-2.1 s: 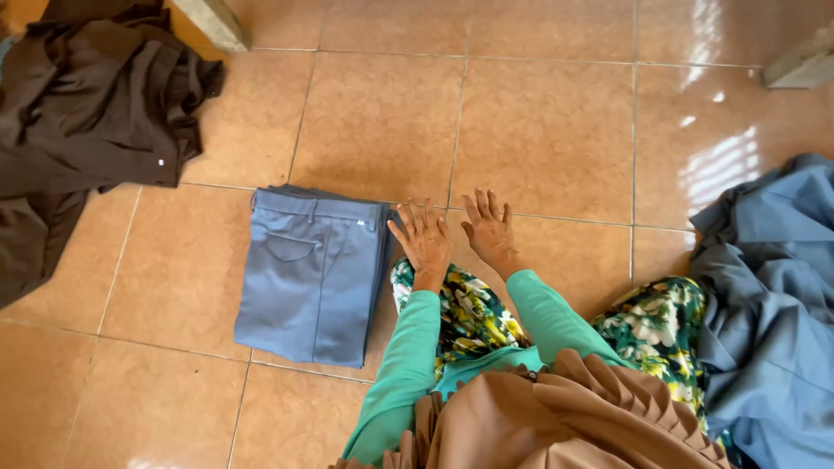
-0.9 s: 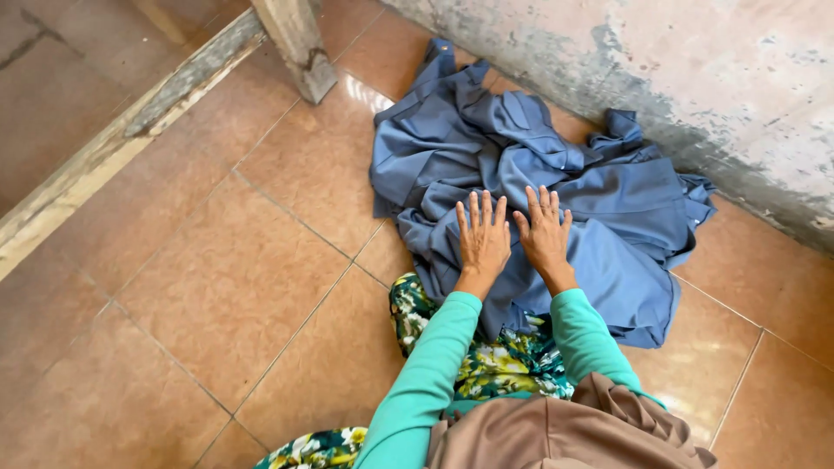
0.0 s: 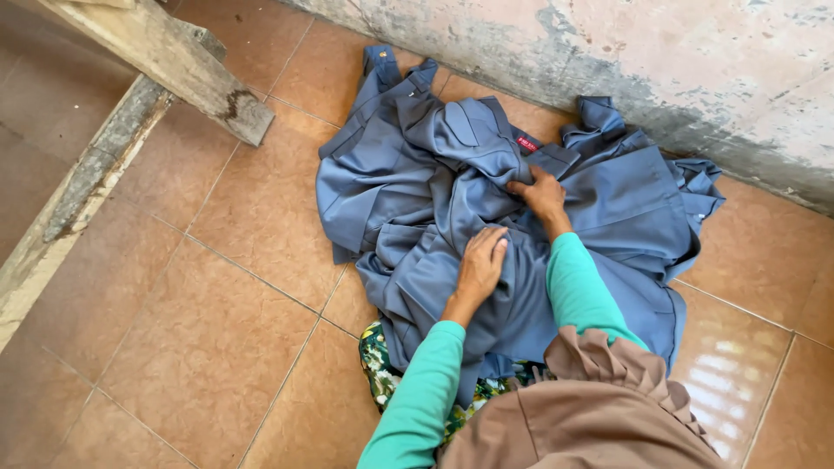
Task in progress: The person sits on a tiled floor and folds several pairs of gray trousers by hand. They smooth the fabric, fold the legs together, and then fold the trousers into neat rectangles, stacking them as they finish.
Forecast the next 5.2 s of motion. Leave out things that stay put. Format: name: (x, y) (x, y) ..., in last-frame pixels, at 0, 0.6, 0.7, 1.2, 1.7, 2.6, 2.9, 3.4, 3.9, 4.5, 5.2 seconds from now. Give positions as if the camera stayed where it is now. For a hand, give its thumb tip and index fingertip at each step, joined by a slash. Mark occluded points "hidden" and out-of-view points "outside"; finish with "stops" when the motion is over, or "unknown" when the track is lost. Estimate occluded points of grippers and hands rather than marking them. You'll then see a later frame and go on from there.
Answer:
gray-blue trousers: (480, 202) (468, 215) (462, 218) (467, 212) (429, 225) (424, 225) (411, 224) (416, 236) (397, 253) (380, 277) (369, 296)
left hand: (505, 240)/(509, 226) (382, 271)/(376, 266) (373, 281)/(369, 286) (417, 255)/(392, 222) (287, 302)/(278, 287) (364, 311)/(366, 312) (313, 321)/(327, 333) (273, 363)/(282, 364) (270, 392)/(282, 393) (236, 461)/(256, 457) outside/(273, 455)
right hand: (505, 186)/(522, 169) (398, 298)/(381, 285) (439, 253)/(418, 235) (552, 217)/(562, 195) (432, 234)/(421, 205) (393, 270)/(370, 260) (324, 208)/(301, 187) (302, 325)/(279, 318) (264, 403)/(275, 381) (271, 426)/(274, 423) (359, 372)/(352, 377)

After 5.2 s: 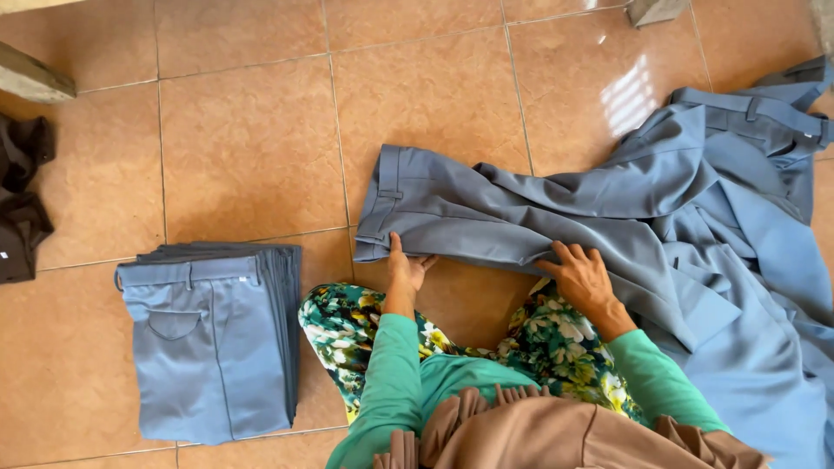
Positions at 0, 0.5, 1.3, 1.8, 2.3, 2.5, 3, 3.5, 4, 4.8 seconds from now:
gray-blue trousers: (554, 221) (550, 214) (519, 196) (487, 204) (485, 194) (460, 195) (444, 201) (434, 193) (414, 194) (400, 206)
left hand: (390, 228)/(403, 243) (407, 231)/(418, 244) (354, 227)/(377, 234) (350, 222)/(373, 232) (388, 199)/(370, 208) (333, 187)/(318, 190) (372, 212)/(364, 237) (365, 187)/(378, 208) (311, 214)/(342, 220) (282, 230)/(317, 230)
right hand: (555, 269)/(542, 265) (565, 242)/(569, 251) (508, 237)/(513, 224) (464, 234)/(469, 236) (464, 234)/(471, 230) (446, 232)/(446, 234) (462, 288)/(469, 246) (533, 215)/(532, 207) (515, 197)/(509, 201) (479, 230)/(482, 226)

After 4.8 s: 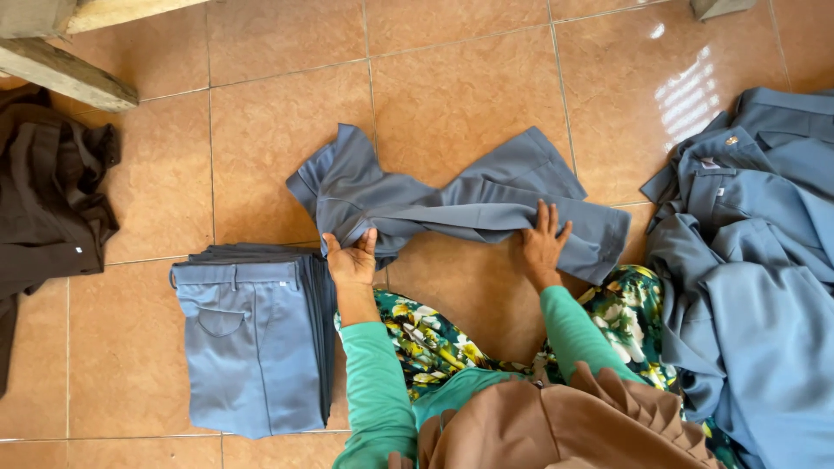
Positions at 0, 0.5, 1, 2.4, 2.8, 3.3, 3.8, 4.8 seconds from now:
gray-blue trousers: (437, 208) (447, 209) (439, 213) (428, 220) (419, 218) (437, 208) (419, 205) (419, 203)
left hand: (320, 231)/(354, 230) (340, 235)/(359, 237) (308, 231)/(323, 233) (404, 248)/(383, 260) (409, 262)/(376, 268) (463, 220)/(464, 206) (408, 219)/(399, 197) (448, 231)/(425, 202)
right hand: (518, 234)/(521, 230) (593, 166)/(607, 165) (469, 271)/(468, 251) (553, 268)/(557, 249) (542, 237)/(554, 229) (566, 234)/(577, 228) (547, 216)/(573, 205) (558, 218)/(574, 217)

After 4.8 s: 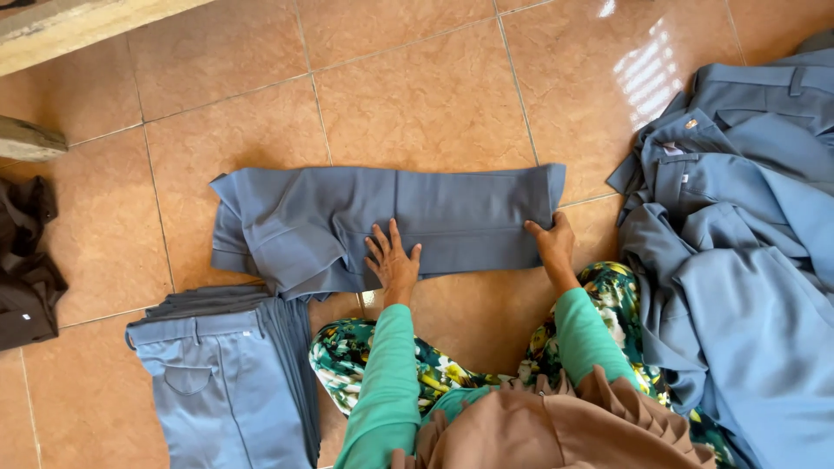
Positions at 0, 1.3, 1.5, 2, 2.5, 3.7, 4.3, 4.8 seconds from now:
gray-blue trousers: (384, 224) (399, 225) (402, 228) (407, 220) (398, 224) (450, 214) stops
left hand: (418, 249)/(391, 222) (428, 271)/(423, 269) (474, 247)/(477, 224) (422, 221)/(407, 198) (438, 252)/(420, 229) (466, 214)/(451, 215) (502, 211)/(497, 185) (496, 224)/(488, 197)
right hand: (526, 223)/(543, 219) (563, 208)/(585, 196) (500, 215)/(504, 192) (545, 198)/(555, 176) (560, 198)/(568, 188) (499, 192)/(501, 178) (504, 201)/(510, 178) (532, 196)/(539, 175)

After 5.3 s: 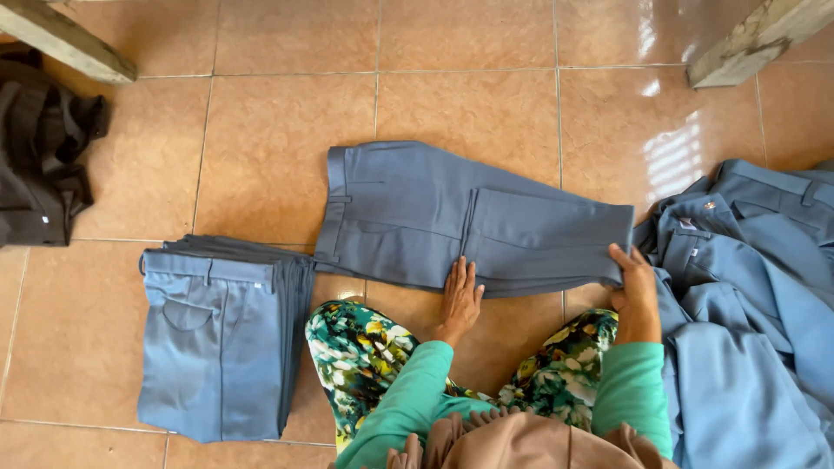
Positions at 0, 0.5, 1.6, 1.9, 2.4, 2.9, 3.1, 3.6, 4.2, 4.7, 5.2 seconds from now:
gray-blue trousers: (463, 224) (476, 257) (468, 263) (406, 284) (457, 248) (455, 253) (446, 271) (374, 254) (232, 375) (233, 375) (243, 368)
left hand: (482, 286)/(473, 263) (492, 280)/(511, 289) (432, 290)/(427, 287) (386, 285)/(372, 272) (466, 302)/(471, 321) (451, 296)/(425, 303) (436, 306)/(410, 304) (326, 277)/(317, 265) (227, 434)/(215, 436) (244, 424)/(225, 437) (235, 428)/(220, 442)
right hand: (612, 245)/(625, 237) (512, 250)/(529, 221) (481, 338)/(494, 288) (454, 329)/(451, 331) (494, 308)/(506, 295) (492, 291)/(501, 284) (506, 253)/(516, 255) (427, 190)/(452, 181) (271, 309)/(283, 284) (281, 311)/(285, 296) (308, 292)/(312, 283)

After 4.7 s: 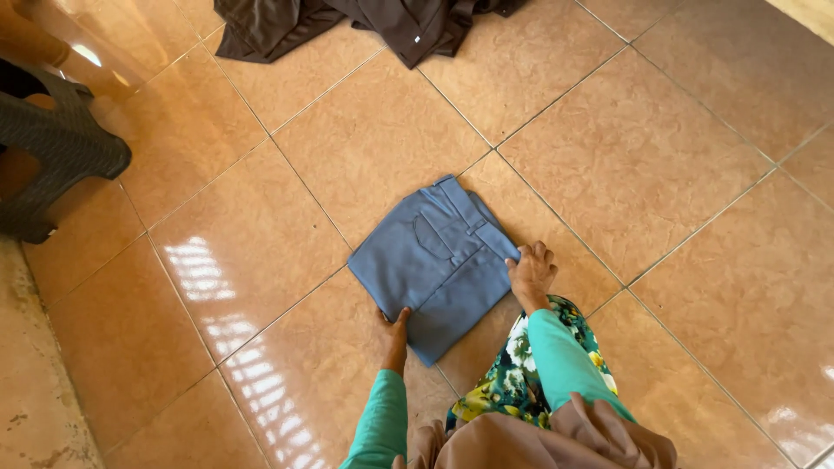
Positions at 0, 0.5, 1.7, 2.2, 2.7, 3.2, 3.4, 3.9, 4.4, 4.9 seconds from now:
left hand: (411, 307)/(384, 299) (407, 304)/(380, 299) (470, 255)/(451, 229) (587, 270)/(582, 236) (717, 346)/(731, 309) outside outside outside outside outside
right hand: (508, 261)/(520, 253) (524, 264)/(531, 259) (498, 256)/(513, 226) (614, 290)/(648, 269) (750, 379)/(800, 377) outside outside outside outside outside

